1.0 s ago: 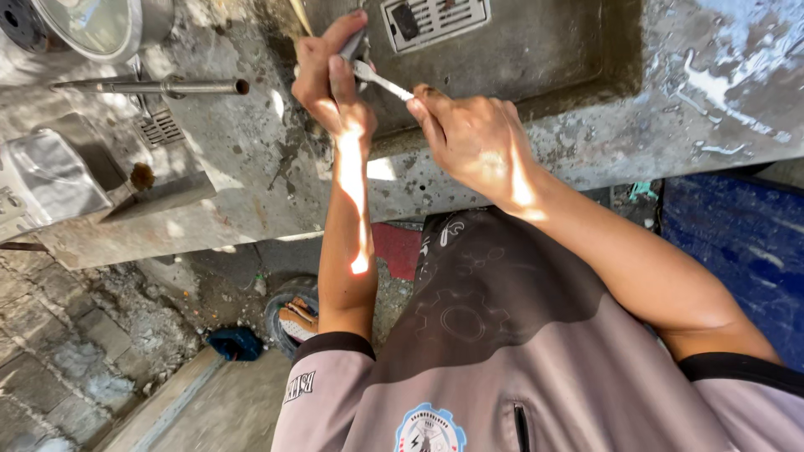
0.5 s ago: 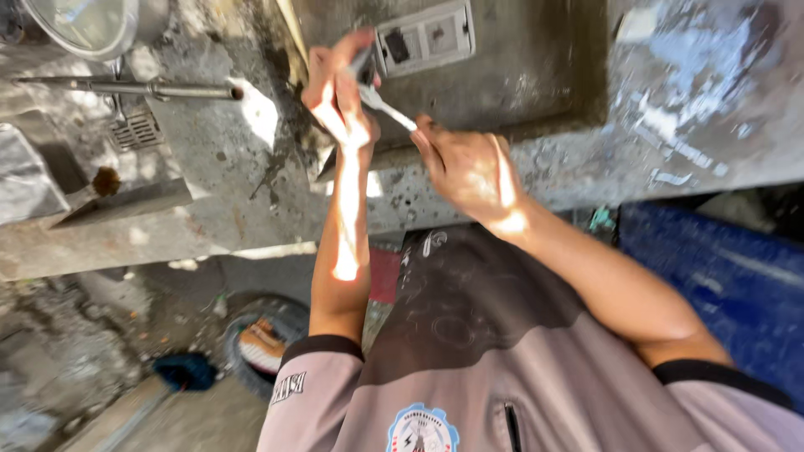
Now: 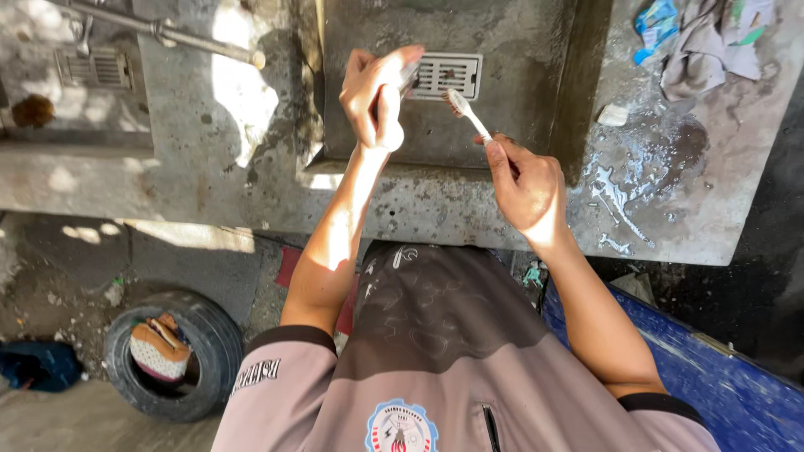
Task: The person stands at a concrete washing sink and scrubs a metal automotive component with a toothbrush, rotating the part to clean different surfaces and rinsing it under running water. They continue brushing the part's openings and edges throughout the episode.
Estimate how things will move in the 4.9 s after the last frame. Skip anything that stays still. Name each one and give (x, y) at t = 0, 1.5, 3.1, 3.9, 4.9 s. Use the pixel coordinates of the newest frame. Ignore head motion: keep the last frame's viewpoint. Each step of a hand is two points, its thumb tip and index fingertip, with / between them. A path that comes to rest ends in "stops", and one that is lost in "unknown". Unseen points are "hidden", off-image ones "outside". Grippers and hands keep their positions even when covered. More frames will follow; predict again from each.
small flanged metal automotive part: (404, 78) (407, 69) (429, 73) (440, 105) (395, 70)
white and red toothbrush: (484, 133) (421, 129) (470, 86) (518, 174) (538, 171)
left hand: (394, 84)/(408, 61) (391, 75)/(412, 49) (428, 44)/(442, 43) (419, 53)/(477, 76) (351, 29)/(376, 1)
right hand: (487, 146)/(481, 139) (430, 129)/(421, 134) (474, 88)/(474, 80) (516, 180)/(518, 162) (539, 181)/(532, 168)

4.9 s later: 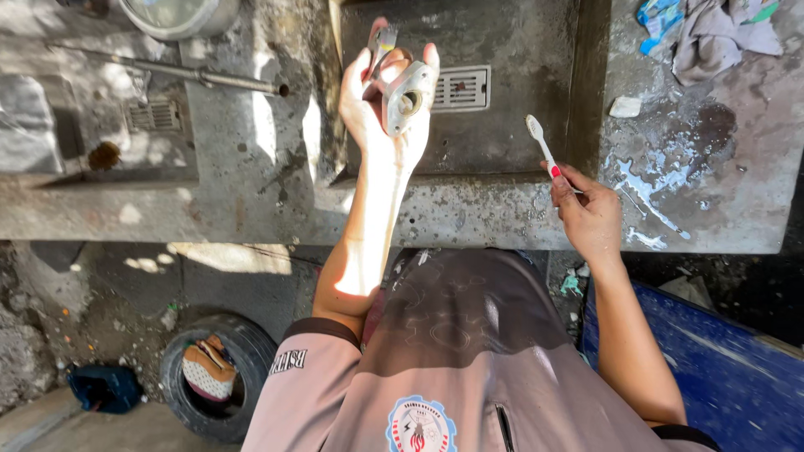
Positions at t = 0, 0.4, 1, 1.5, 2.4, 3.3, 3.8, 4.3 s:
small flanged metal automotive part: (400, 83) (404, 89) (409, 84) (367, 96) (397, 108) (317, 119) (313, 99) (379, 127)
white and red toothbrush: (553, 167) (513, 175) (550, 22) (482, 140) (446, 95) (338, 162) (487, 185) (439, 158)
left hand: (357, 51)/(377, 24) (369, 65)/(385, 33) (390, 63)/(389, 34) (344, 85)/(351, 47) (367, 90)/(394, 68) (303, 72)/(324, 49) (265, 96)/(272, 56) (353, 125)/(383, 95)
right hand: (553, 177)/(547, 165) (524, 188)/(526, 168) (534, 42)/(556, 52) (483, 143)/(472, 132) (475, 105)/(465, 75) (358, 181)/(338, 192) (487, 191)/(490, 176) (453, 171)/(441, 146)

